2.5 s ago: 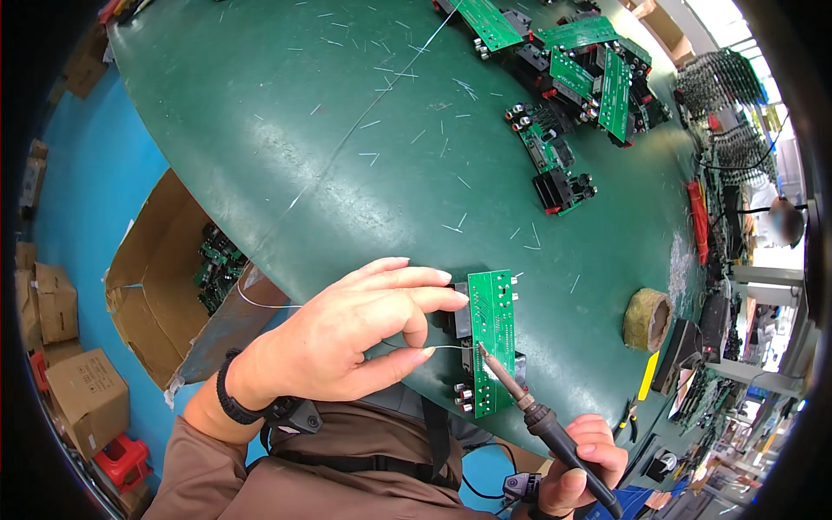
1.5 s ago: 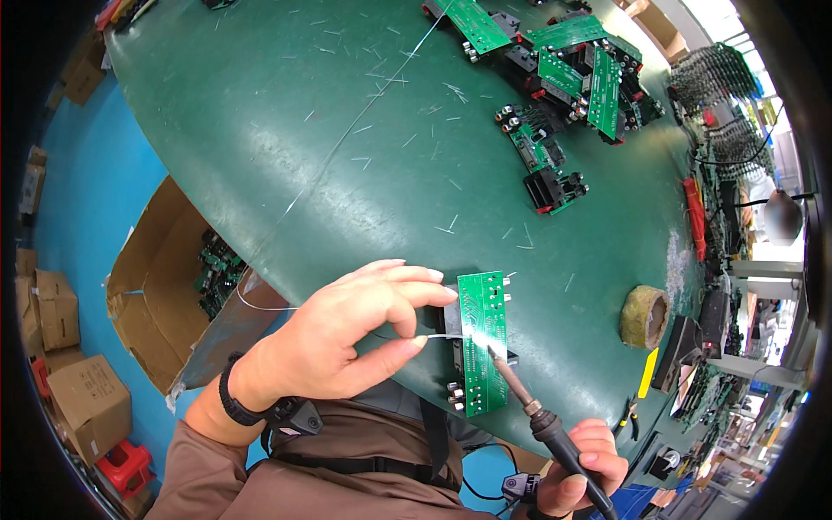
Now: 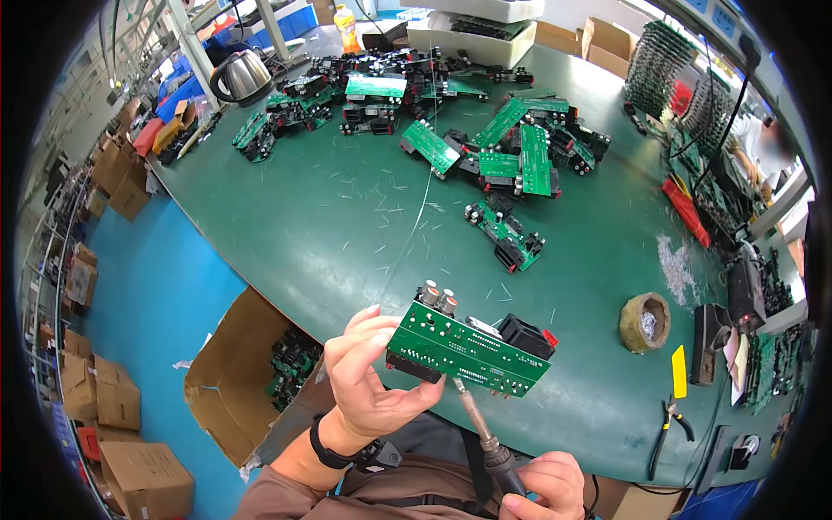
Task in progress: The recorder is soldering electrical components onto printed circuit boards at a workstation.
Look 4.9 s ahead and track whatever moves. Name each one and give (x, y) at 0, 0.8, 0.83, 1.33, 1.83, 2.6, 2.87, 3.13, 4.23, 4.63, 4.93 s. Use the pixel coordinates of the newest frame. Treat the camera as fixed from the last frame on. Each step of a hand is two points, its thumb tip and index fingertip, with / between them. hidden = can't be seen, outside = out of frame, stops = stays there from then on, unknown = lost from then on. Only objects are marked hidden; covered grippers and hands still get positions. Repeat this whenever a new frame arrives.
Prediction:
soldering iron: (498, 459) (499, 458) (499, 458) (497, 459) (509, 460) (576, 448) (570, 450) (560, 454) (578, 432) (574, 439) (562, 442)
solder wire: (413, 234) (413, 234) (413, 234) (413, 234) (413, 234) (413, 234) (413, 234) (413, 234) (375, 278) (391, 282) (396, 282)
left hand: (446, 371)/(387, 335) (445, 371)/(383, 341) (445, 371)/(383, 341) (445, 372)/(382, 340) (435, 365)/(378, 333) (423, 363)/(369, 319) (421, 362)/(370, 321) (418, 362)/(367, 325) (438, 396)/(436, 385) (448, 403)/(446, 400) (453, 407)/(451, 397)
right hand: (504, 502)/(510, 499) (505, 504)/(515, 497) (505, 503)/(515, 497) (504, 503)/(513, 498) (515, 507)/(527, 500) (579, 495)/(598, 474) (571, 497)/(592, 476) (560, 498)/(578, 486) (606, 472)/(611, 443) (605, 472)/(616, 451) (593, 478)/(608, 455)

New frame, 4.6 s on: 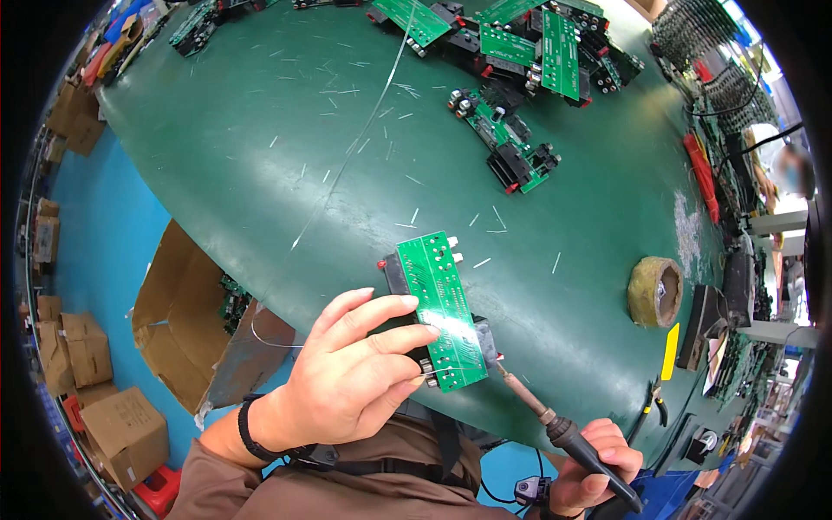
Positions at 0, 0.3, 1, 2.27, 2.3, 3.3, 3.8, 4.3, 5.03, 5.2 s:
green circuit board: (441, 312) (439, 310) (440, 310) (435, 315) (435, 315) (452, 284) (402, 349) (398, 349) (394, 347) (443, 363)
soldering iron: (563, 432) (549, 433) (545, 429) (536, 437) (537, 438) (610, 427) (545, 469) (537, 464) (549, 470) (596, 436)
solder wire: (325, 198) (334, 199) (338, 198) (313, 177) (306, 171) (313, 43) stops
left hand: (408, 377)/(406, 375) (415, 382)/(413, 372) (418, 374)/(415, 371) (301, 293)/(310, 286) (294, 280)/(301, 261) (393, 300)/(380, 228) (343, 334)/(199, 327) (338, 332)/(200, 330) (343, 330)/(201, 313) (376, 350)/(253, 319)
right hand: (596, 486)/(607, 451) (583, 490)/(597, 455) (576, 488)/(592, 453) (542, 499)/(574, 470) (544, 500)/(575, 470) (592, 498)/(618, 461) (537, 519)/(562, 504) (527, 504)/(556, 511) (534, 516)/(562, 513) (549, 509)/(588, 491)

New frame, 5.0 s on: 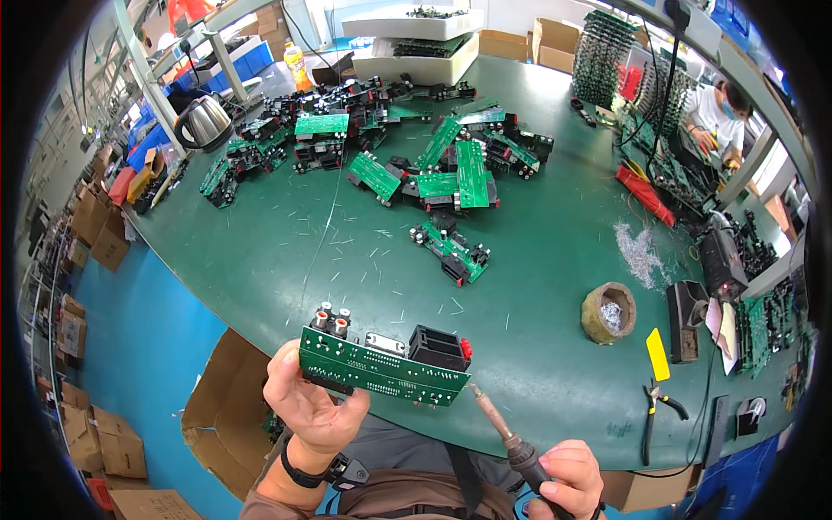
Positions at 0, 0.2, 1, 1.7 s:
green circuit board: (383, 367) (410, 373) (453, 404) (431, 404)
soldering iron: (521, 455) (551, 422) (552, 375) hidden
left hand: (363, 377)/(291, 352) (384, 387)/(317, 352) (422, 423)/(379, 378) (407, 423)/(358, 377)
right hand: (527, 501)/(540, 487) (537, 492)/(558, 465) (472, 462)/(542, 422) unknown

